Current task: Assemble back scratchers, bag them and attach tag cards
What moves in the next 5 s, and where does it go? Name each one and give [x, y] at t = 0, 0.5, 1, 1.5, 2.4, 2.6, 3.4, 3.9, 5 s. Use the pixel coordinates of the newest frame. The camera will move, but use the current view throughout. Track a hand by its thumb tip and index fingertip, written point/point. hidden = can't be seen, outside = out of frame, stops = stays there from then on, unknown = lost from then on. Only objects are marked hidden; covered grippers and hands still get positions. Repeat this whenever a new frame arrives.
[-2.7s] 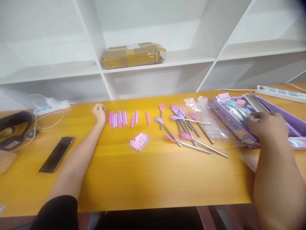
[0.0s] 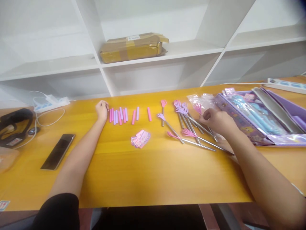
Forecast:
pink-claw metal back scratcher: [206, 120] [215, 110] [213, 111] [203, 113] [202, 115] [201, 115] [199, 120] [198, 122] [198, 122]
purple-claw telescopic back scratcher: [195, 122] [195, 122] [195, 122] [195, 122] [195, 122] [195, 122] [195, 122] [198, 116] [199, 115]
purple handle grip: [115, 118] [115, 118] [115, 118] [115, 118] [117, 117] [117, 117] [127, 116] [127, 117] [126, 114]
bunch of pink and purple handle grips: [121, 115] [121, 115] [121, 115] [121, 115] [122, 115] [123, 115] [132, 115] stops
left hand: [106, 104]/[107, 105] [106, 104]/[107, 105] [106, 104]/[108, 105] [109, 105]/[111, 105] [116, 117]/[114, 109] [116, 118]/[116, 110] [126, 122]/[126, 111] [128, 126]/[129, 109] [129, 123]/[128, 108]
right hand: [199, 119]/[205, 118] [210, 106]/[212, 104] [210, 107]/[212, 104] [200, 112]/[201, 109] [198, 113]/[200, 112] [198, 113]/[200, 112] [192, 119]/[195, 119] [194, 116]/[198, 118] [199, 112]/[201, 116]

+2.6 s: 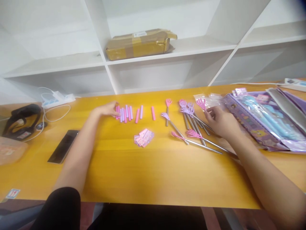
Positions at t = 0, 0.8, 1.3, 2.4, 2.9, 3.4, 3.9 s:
pink-claw metal back scratcher: [209, 115] [206, 120] [205, 123] stops
purple-claw telescopic back scratcher: [199, 120] [199, 120] [204, 116] [206, 115] [193, 80] hidden hidden
purple handle grip: [121, 115] [130, 114] [131, 115] [129, 112] [130, 92] [138, 102] [136, 100]
bunch of pink and purple handle grips: [126, 113] [136, 113] stops
left hand: [120, 116]/[120, 107] [129, 120]/[130, 109] [131, 124]/[133, 107] [132, 121]/[132, 106] [133, 103]/[139, 93] [130, 108]/[137, 112] [129, 104]/[139, 102]
right hand: [204, 114]/[207, 113] [197, 119]/[201, 120] [200, 116]/[204, 119] [205, 112]/[208, 116] [194, 77]/[194, 89] [209, 54]/[205, 68] [214, 54]/[199, 74]

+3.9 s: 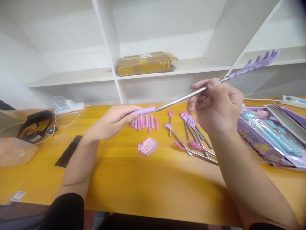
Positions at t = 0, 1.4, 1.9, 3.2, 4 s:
purple-claw telescopic back scratcher: [213, 85] [186, 94] [184, 99] [171, 107] [167, 104]
purple handle grip: [144, 111] [130, 102] [132, 106] [142, 110] [138, 106]
left hand: [138, 114]/[147, 113] [125, 104]/[132, 102] [126, 107]/[133, 105] [140, 112]/[148, 110] [138, 108]/[141, 107]
right hand: [208, 80]/[198, 93] [201, 92]/[210, 90] [201, 95]/[208, 96] [177, 100]/[184, 106] [176, 110]/[180, 101]

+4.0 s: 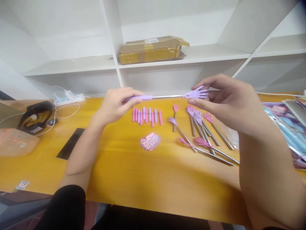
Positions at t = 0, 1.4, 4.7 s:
purple-claw telescopic back scratcher: [177, 96] [164, 108] [200, 78]
purple handle grip: [142, 98] [141, 109] [97, 86]
left hand: [143, 101]/[145, 100] [136, 111]/[139, 115] [100, 87]/[101, 88]
right hand: [187, 103]/[192, 93] [178, 111]/[174, 112] unknown

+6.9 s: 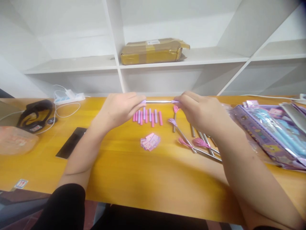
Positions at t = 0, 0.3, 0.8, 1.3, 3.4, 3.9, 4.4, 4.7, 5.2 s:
purple-claw telescopic back scratcher: [164, 102] [165, 102] [162, 104] [162, 105] [202, 67] [203, 64] [179, 81] [172, 92] [170, 95]
purple handle grip: [142, 102] [142, 102] [138, 102] [137, 103] [88, 73] [87, 69] [131, 84] [147, 92] [146, 95]
left hand: [143, 104]/[139, 106] [143, 104]/[140, 105] [135, 104]/[133, 106] [134, 106]/[133, 108] [94, 82]/[83, 82] [93, 76]/[89, 73] [133, 85]/[129, 85] [148, 94]/[146, 94] [148, 95]/[145, 94]
right hand: [181, 104]/[176, 105] [181, 104]/[177, 105] [176, 109]/[173, 107] [174, 108]/[174, 109] unknown

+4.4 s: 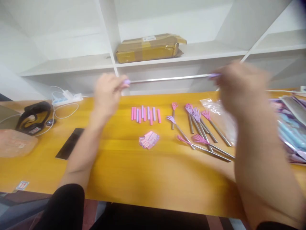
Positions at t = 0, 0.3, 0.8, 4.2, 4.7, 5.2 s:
purple-claw telescopic back scratcher: [175, 78] [167, 89] [165, 93] [201, 58] [202, 63] [176, 83]
purple handle grip: [126, 82] [141, 91] [141, 94] [71, 71] [83, 75] [124, 88]
left hand: [128, 84]/[125, 84] [143, 92]/[141, 92] [143, 93]/[141, 93] [77, 74]/[79, 74] [88, 79]/[89, 76] [125, 90]/[121, 90]
right hand: [220, 77]/[205, 79] [188, 91]/[177, 90] [182, 94]/[175, 95] unknown

